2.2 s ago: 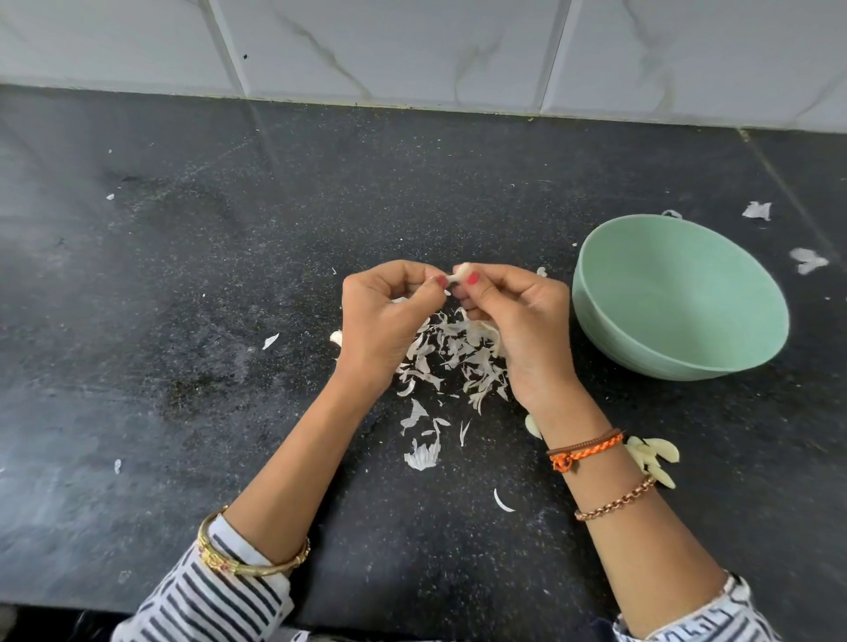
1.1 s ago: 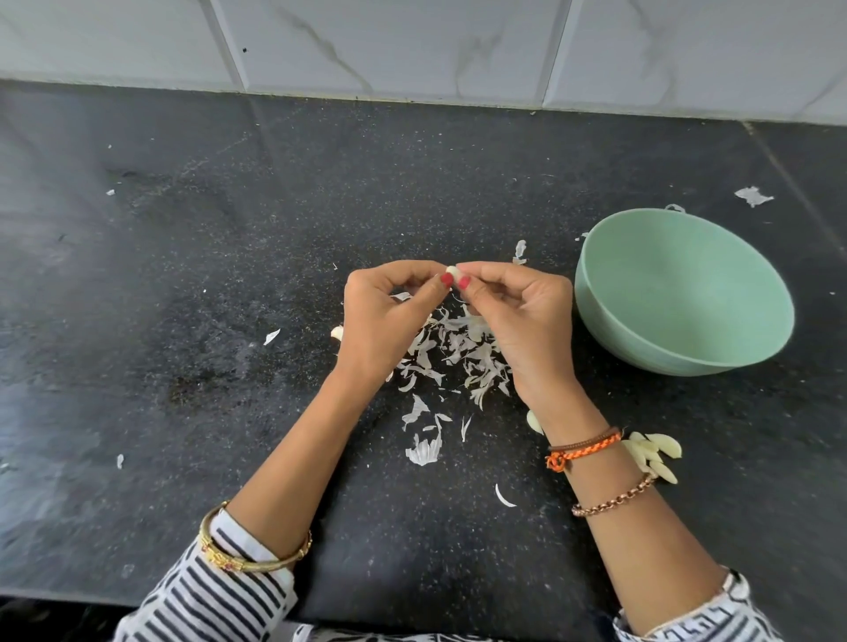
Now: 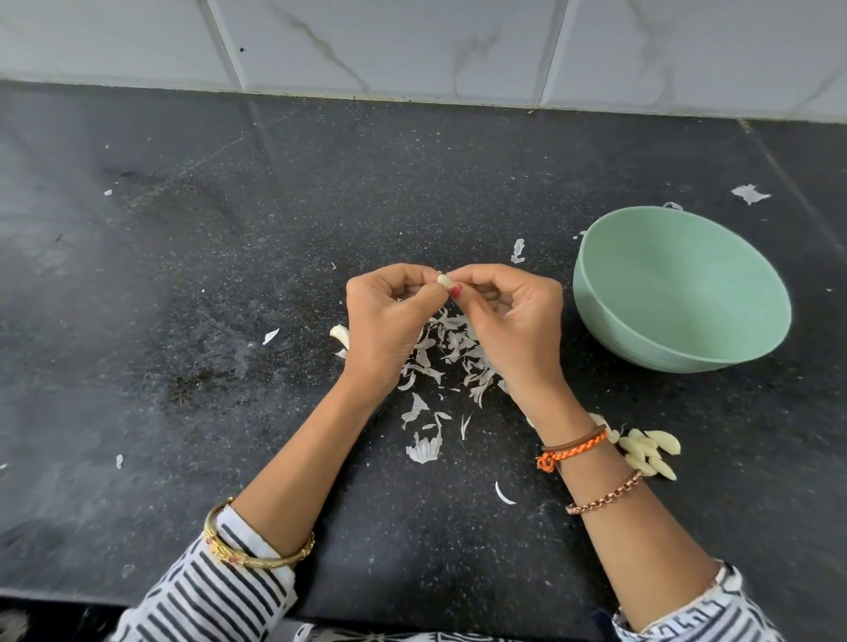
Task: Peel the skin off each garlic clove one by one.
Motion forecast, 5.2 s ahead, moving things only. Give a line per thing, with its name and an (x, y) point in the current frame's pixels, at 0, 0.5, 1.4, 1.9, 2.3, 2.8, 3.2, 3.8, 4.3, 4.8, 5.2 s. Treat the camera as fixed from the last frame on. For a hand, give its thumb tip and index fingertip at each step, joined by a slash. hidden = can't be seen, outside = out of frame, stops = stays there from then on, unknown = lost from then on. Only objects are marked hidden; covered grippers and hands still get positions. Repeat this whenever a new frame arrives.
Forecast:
small garlic clove: (446, 282) (458, 272) (466, 279) (476, 268) (472, 271) (457, 275) (452, 282) (463, 268) (463, 271) (456, 284) (454, 269)
left hand: (445, 281)/(451, 285) (427, 273)/(435, 290) (459, 279)/(459, 281) (450, 273)/(448, 303) (459, 278)/(456, 261) (450, 275)/(456, 286) (443, 281)/(448, 296) (439, 265)/(428, 311) (449, 267)/(462, 262) (453, 279)/(457, 290) (445, 269)/(457, 293)
right hand: (445, 284)/(442, 267) (455, 275)/(450, 256) (457, 279)/(456, 269) (465, 268)/(468, 270) (464, 275)/(468, 255) (455, 277)/(453, 257) (454, 281)/(451, 255) (462, 273)/(460, 256) (466, 270)/(465, 251) (460, 282)/(450, 271) (486, 269)/(460, 269)

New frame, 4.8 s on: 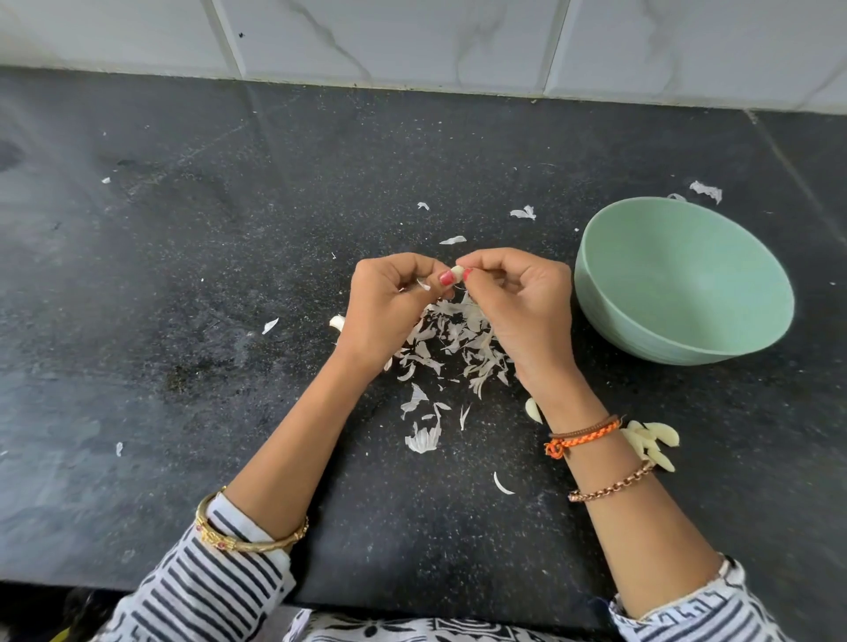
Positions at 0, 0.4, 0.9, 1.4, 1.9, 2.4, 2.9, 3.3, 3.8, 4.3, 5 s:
small garlic clove: (457, 274) (455, 259) (455, 270) (495, 310) (536, 358) (594, 386) (588, 382) (557, 368) (603, 412) stops
left hand: (454, 270)/(458, 280) (446, 259)/(457, 283) (445, 255)/(442, 303) (487, 288)/(482, 341) (528, 338)/(534, 394) (531, 341)/(527, 345) (525, 338)/(529, 325) (531, 345)/(536, 335) (532, 359)/(525, 345) (512, 328)/(506, 325) (382, 292)/(417, 263)
right hand: (461, 272)/(450, 261) (487, 259)/(461, 259) (462, 263)/(453, 253) (510, 300)/(497, 304) (555, 347)/(549, 356) (599, 386)/(597, 363) (606, 382)/(594, 386) (560, 365)/(584, 381) (612, 414)/(644, 426) (593, 411)/(615, 423) (488, 287)/(464, 274)

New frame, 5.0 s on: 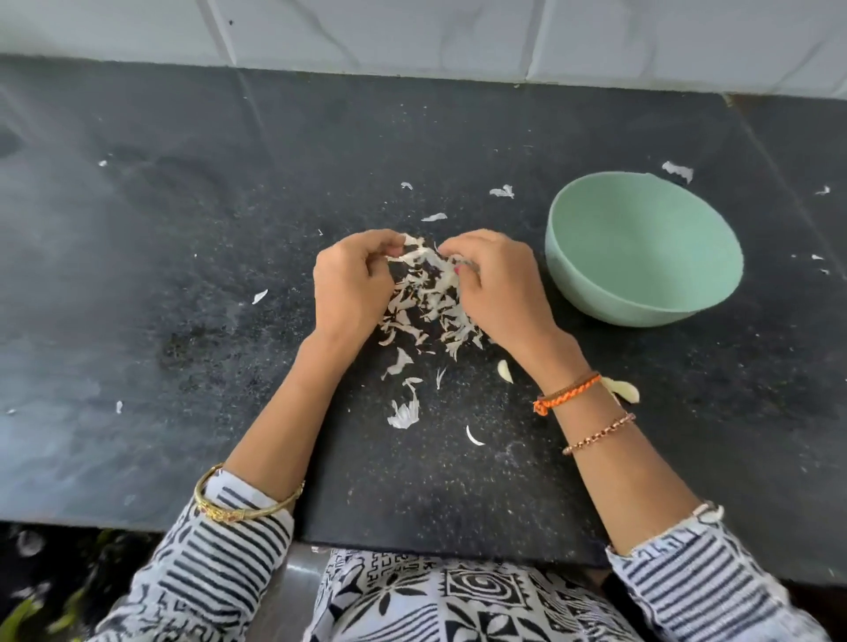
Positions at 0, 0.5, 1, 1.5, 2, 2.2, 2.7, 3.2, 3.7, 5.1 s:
curved garlic clove: (325, 294) (325, 294) (325, 294) (325, 294) (325, 294) (325, 294) (385, 248) (419, 247) (415, 245) (428, 227)
left hand: (364, 263)/(398, 236) (381, 253)/(393, 242) (398, 257)/(413, 249) (385, 264)/(411, 252) (296, 240)/(308, 213) (288, 238)/(294, 210) (346, 228)/(357, 214) (409, 240)/(416, 222) (411, 243)/(421, 245) (396, 234)/(396, 270)
right hand: (463, 257)/(441, 246) (475, 250)/(467, 224) (446, 278)/(450, 254) (490, 263)/(464, 222) (438, 253)/(423, 227) (340, 280)/(344, 275) (378, 236)/(385, 243) (424, 241)/(421, 231) (423, 240)/(422, 233) (424, 231)/(421, 223)

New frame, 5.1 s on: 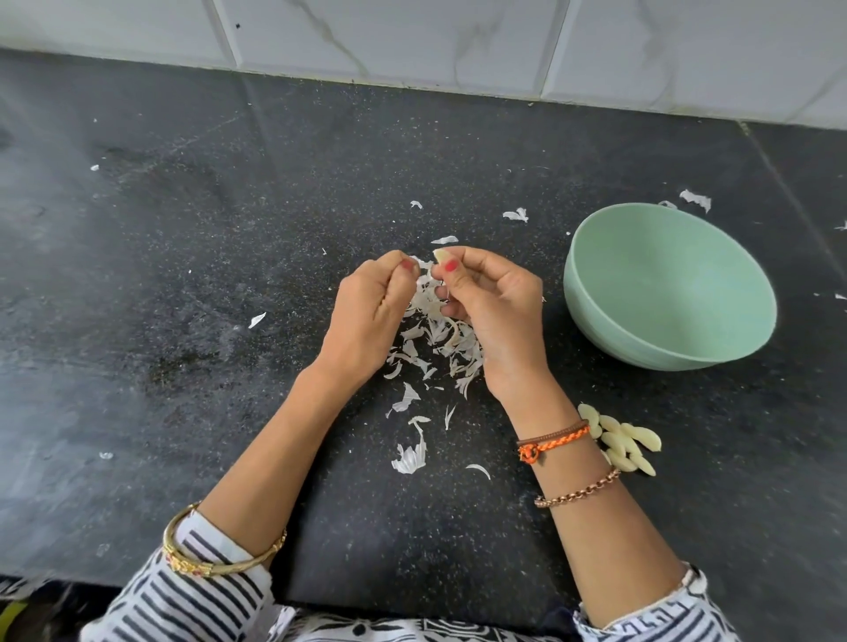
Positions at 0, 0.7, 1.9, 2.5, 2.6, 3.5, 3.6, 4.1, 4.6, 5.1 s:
curved garlic clove: (443, 258) (432, 269) (433, 269) (431, 266) (434, 271) (431, 276) (430, 277) (437, 273) (440, 267) (441, 266)
left hand: (408, 262)/(406, 300) (418, 263)/(431, 262) (404, 247)/(414, 269) (418, 258)/(424, 250) (423, 263)/(428, 251) (422, 274)/(420, 281) (417, 283)/(414, 290) (392, 269)/(400, 275) (430, 271)/(434, 263) (430, 268)/(437, 281)
right hand: (438, 261)/(436, 254) (438, 273)/(430, 251) (447, 269)/(432, 248) (448, 271)/(432, 254) (453, 268)/(431, 253) (447, 266)/(435, 266) (447, 269)/(433, 266) (448, 265)/(427, 272) (448, 271)/(437, 255) (445, 270)/(441, 255)

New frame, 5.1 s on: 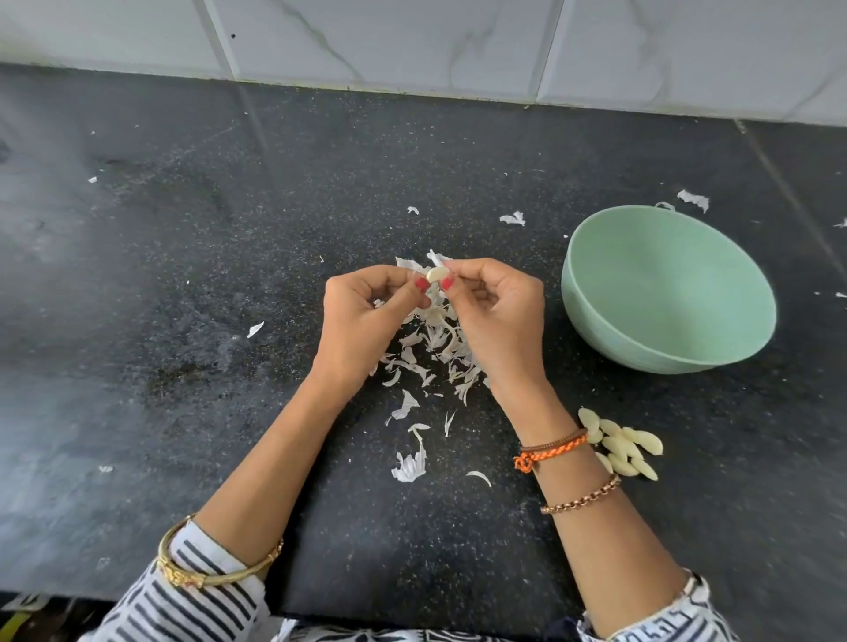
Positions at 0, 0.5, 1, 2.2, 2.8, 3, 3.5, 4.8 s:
curved garlic clove: (437, 274) (434, 278) (434, 274) (422, 274) (457, 266) (434, 281) (440, 284) (439, 320)
left hand: (427, 275)/(434, 288) (428, 280)/(425, 290) (410, 279)/(417, 289) (416, 269)/(419, 277) (425, 291)/(420, 299) (419, 280)/(426, 274) (431, 282)/(435, 279) (434, 292)/(444, 306)
right hand: (442, 276)/(437, 261) (438, 282)/(428, 276) (438, 273)/(428, 263) (424, 279)/(411, 263) (465, 266)/(446, 245) (452, 279)/(440, 269) (455, 280)/(442, 268) (435, 319)/(437, 279)

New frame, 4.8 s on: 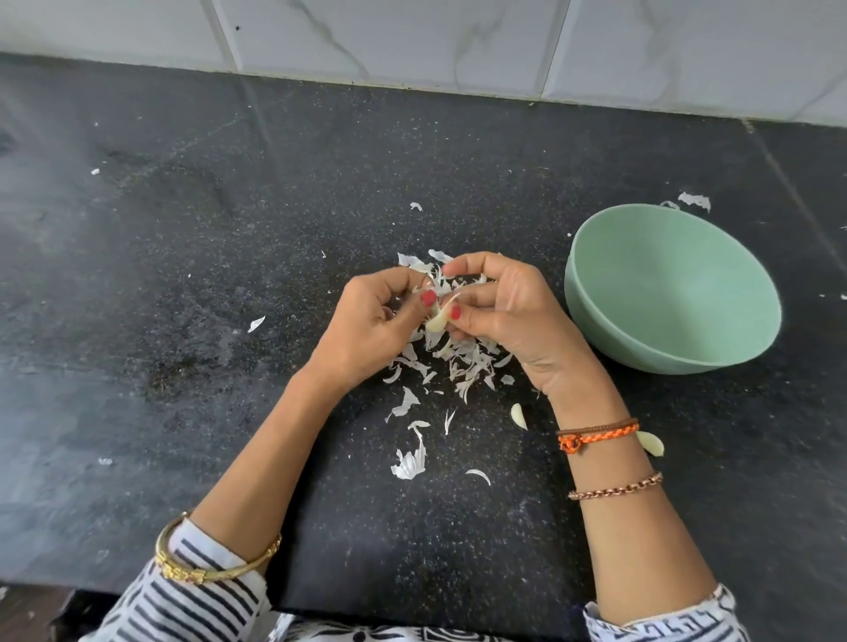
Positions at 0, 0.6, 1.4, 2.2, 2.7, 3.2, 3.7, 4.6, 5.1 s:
curved garlic clove: (441, 316) (439, 272) (450, 270) (439, 266) (431, 266) (432, 269) (425, 276) (454, 306) (422, 264)
left hand: (436, 288)/(446, 303) (419, 275)/(397, 327) (431, 294)/(399, 316) (428, 278)/(432, 265) (427, 273)/(425, 241) (427, 276)/(431, 253) (413, 286)/(433, 277) (445, 309)/(436, 256) (414, 268)/(413, 255)
right hand: (437, 315)/(439, 275) (458, 268)/(444, 257) (465, 267)/(459, 248) (454, 270)/(451, 254) (442, 269)/(440, 248) (446, 273)/(436, 258) (437, 280)/(430, 272) (453, 261)/(455, 279) (430, 275)/(422, 260)

